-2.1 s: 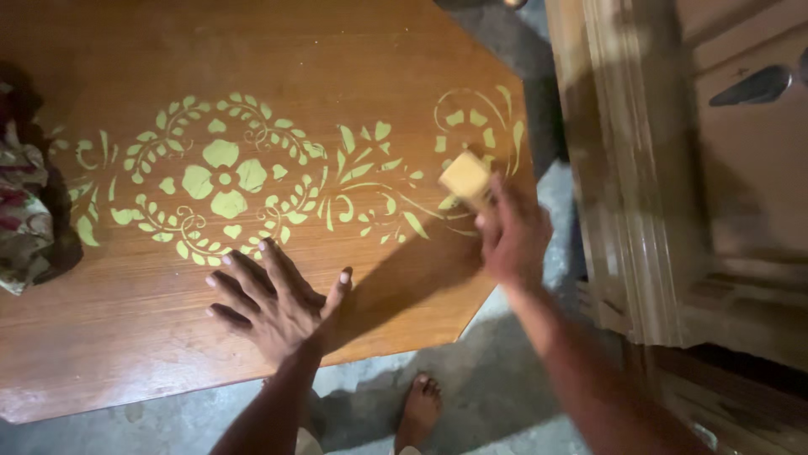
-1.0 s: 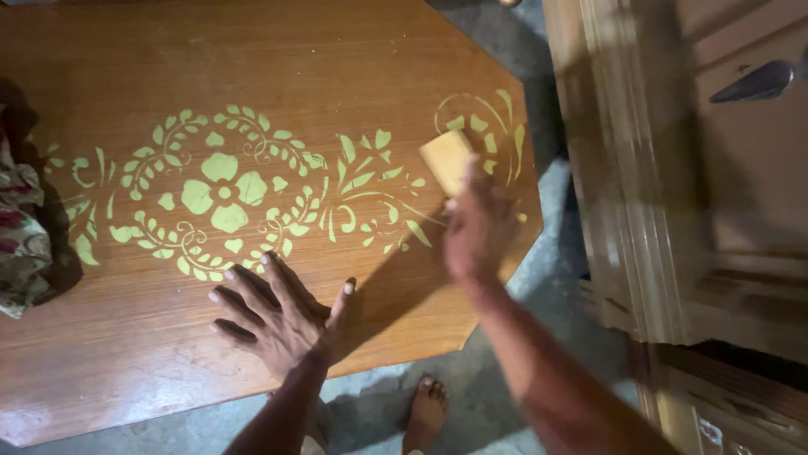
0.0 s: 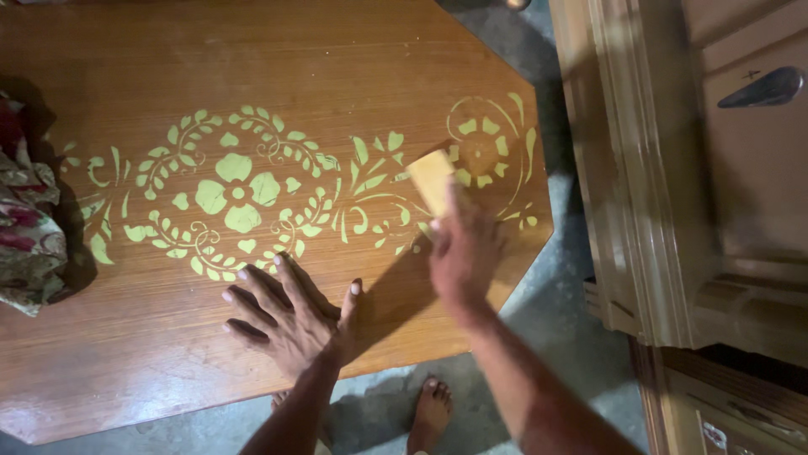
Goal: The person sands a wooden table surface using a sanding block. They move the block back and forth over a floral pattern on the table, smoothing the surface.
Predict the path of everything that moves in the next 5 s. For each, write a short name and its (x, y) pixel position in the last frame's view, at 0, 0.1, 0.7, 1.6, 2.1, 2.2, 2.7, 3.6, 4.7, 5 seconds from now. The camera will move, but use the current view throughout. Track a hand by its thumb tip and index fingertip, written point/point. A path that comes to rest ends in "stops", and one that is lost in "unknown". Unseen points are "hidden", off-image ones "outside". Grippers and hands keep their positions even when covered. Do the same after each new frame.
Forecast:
wooden block brush with dark bristles: (442, 193) (393, 223) (468, 234) (478, 154) (487, 208) (513, 153) outside outside outside outside
left hand: (356, 288)/(273, 257) (345, 290)/(269, 261) (339, 271)/(266, 243) (350, 239)/(263, 208) (367, 230)/(275, 187) (381, 228)/(280, 176) (388, 202)/(268, 146) (452, 142)/(326, 200) (468, 137)/(342, 202) (470, 145)/(346, 209)
right hand: (443, 226)/(454, 182) (402, 255)/(405, 209) (456, 262)/(483, 225) (480, 191)/(490, 146) (492, 232)/(493, 194) (516, 187)/(519, 145) (526, 18)/outside outside outside outside

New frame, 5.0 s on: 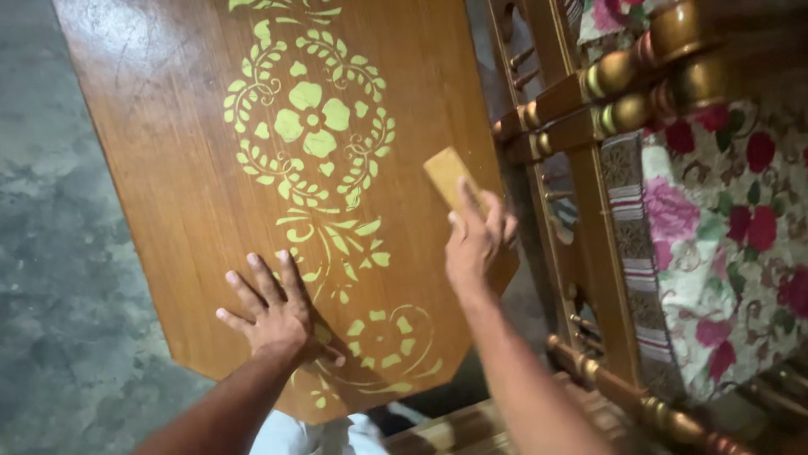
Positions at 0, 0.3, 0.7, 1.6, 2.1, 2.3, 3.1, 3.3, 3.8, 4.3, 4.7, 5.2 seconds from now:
wooden block brush with dark bristles: (458, 187) (372, 278) (398, 243) (290, 168) (273, 209) (282, 207) (290, 215) (282, 243) (268, 177) (272, 188) (264, 145) (317, 263)
left hand: (346, 362)/(278, 254) (323, 369)/(261, 259) (304, 404)/(244, 279) (312, 410)/(260, 294) (325, 415)/(266, 311) (329, 404)/(244, 341) (295, 379)/(233, 445) stops
right hand: (453, 217)/(459, 182) (381, 307)/(370, 275) (414, 268)/(392, 239) (315, 202)/(282, 155) (302, 229)/(270, 186) (315, 230)/(284, 191) (322, 220)/(297, 194) (319, 252)/(296, 222) (295, 188)/(270, 169) (295, 188)/(266, 170) (289, 159)/(262, 131) (354, 256)/(323, 244)

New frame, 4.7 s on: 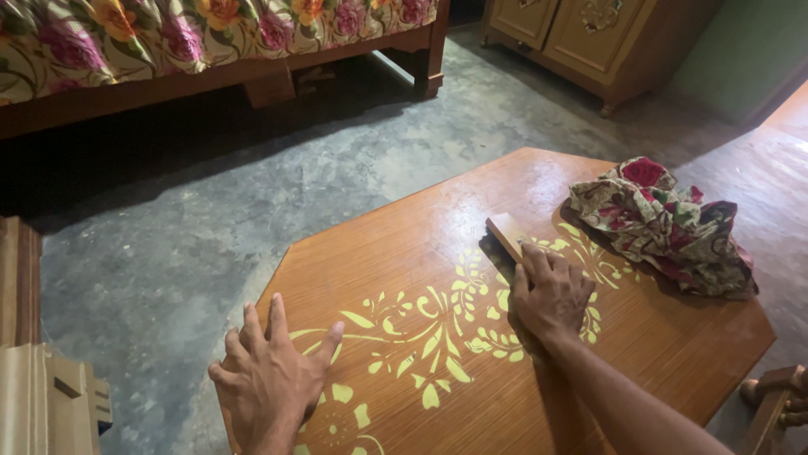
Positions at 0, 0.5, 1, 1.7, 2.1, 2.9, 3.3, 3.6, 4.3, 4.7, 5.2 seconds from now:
wooden block brush with dark bristles: (518, 249) (454, 314) (465, 285) (454, 314) (463, 273) (448, 290) (404, 304) (404, 341) (472, 288) (391, 341) (472, 316)
right hand: (517, 268)/(526, 245) (473, 344)/(472, 312) (486, 311)/(472, 282) (477, 340)/(462, 313) (478, 293)/(473, 268) (458, 313)/(452, 277) (413, 328)/(408, 284) (424, 380)/(413, 324) (481, 311)/(481, 277) (412, 379)/(403, 329) (481, 344)/(478, 304)

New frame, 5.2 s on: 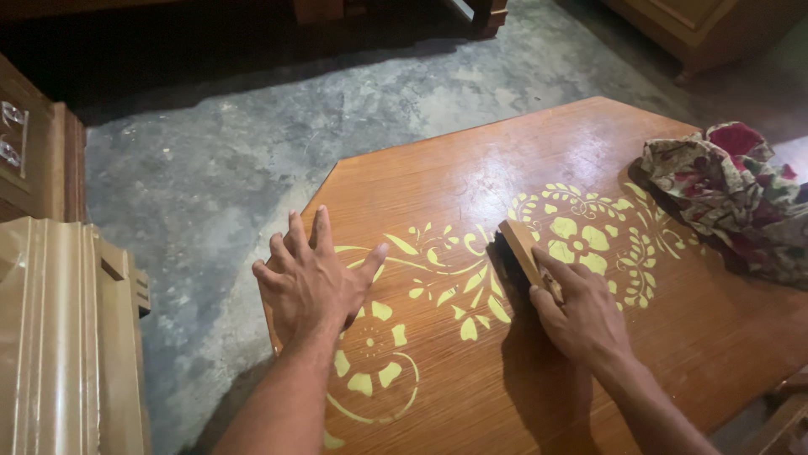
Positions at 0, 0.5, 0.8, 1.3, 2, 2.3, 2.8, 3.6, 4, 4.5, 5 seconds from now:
wooden block brush with dark bristles: (529, 260) (474, 280) (514, 253) (466, 281) (419, 320) (496, 258) (490, 260) (541, 228) (448, 263) (535, 230) (478, 259)
right hand: (535, 289)/(536, 250) (493, 318)/(481, 277) (523, 288)/(519, 252) (487, 321)/(475, 282) (451, 368)/(426, 318) (515, 287)/(508, 253) (500, 296)/(494, 258) (556, 255)/(559, 231) (464, 315)/(461, 266) (532, 263)/(545, 227) (477, 303)/(490, 251)

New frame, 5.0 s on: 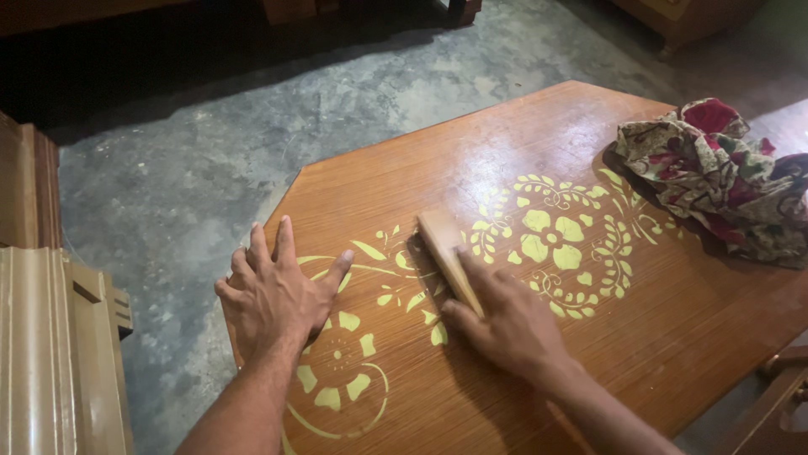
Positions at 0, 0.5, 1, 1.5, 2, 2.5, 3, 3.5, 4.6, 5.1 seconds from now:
wooden block brush with dark bristles: (451, 262) (461, 254) (508, 233) (441, 261) (490, 203) (402, 229) (465, 196) (420, 211) (376, 230) (317, 170)
left hand: (349, 259)/(281, 224) (348, 262)/(280, 225) (348, 259)/(281, 223) (346, 258)/(280, 222) (349, 258)/(281, 221) (349, 258)/(282, 224) (352, 258)/(284, 223) (352, 258)/(285, 223) (333, 271)/(251, 243) (326, 267)/(250, 244)
right hand: (452, 307)/(463, 252) (460, 288)/(472, 244) (497, 267)/(523, 227) (445, 296)/(460, 252) (479, 228)/(504, 195) (414, 261)/(417, 214) (446, 223)/(474, 188) (428, 240)/(438, 201) (387, 268)/(390, 218) (315, 196)/(326, 159)

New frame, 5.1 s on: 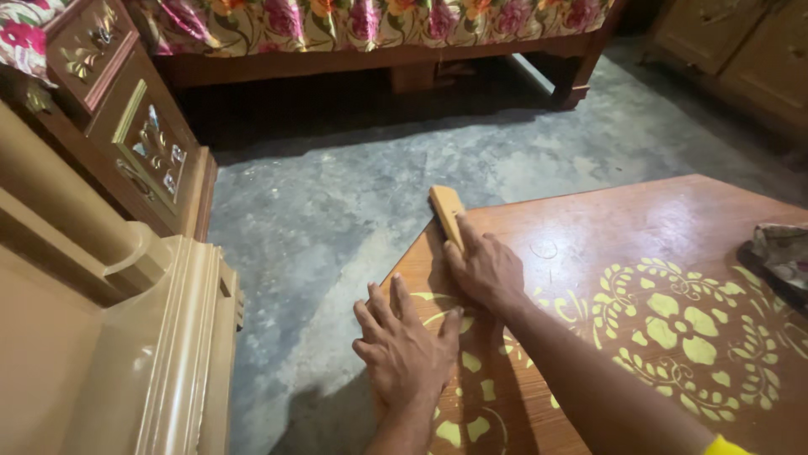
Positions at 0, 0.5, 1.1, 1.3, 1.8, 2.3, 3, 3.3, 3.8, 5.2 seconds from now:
wooden block brush with dark bristles: (453, 224) (448, 248) (587, 241) (533, 245) (460, 279) (605, 296) (528, 318) (653, 306) (679, 296) (661, 342)
left hand: (454, 313)/(390, 278) (438, 312)/(382, 282) (438, 312)/(380, 282) (439, 311)/(380, 278) (439, 306)/(381, 281) (446, 312)/(387, 283) (447, 312)/(388, 282) (447, 313)/(387, 284) (449, 316)/(391, 284) (455, 323)/(389, 284)
right hand: (448, 246)/(461, 215) (455, 276)/(461, 240) (581, 262)/(601, 243) (528, 265)/(544, 242) (473, 317)/(478, 271) (608, 330)/(624, 297) (544, 363)/(550, 318) (657, 343)/(668, 307) (684, 330)/(698, 298) (660, 392)/(679, 346)

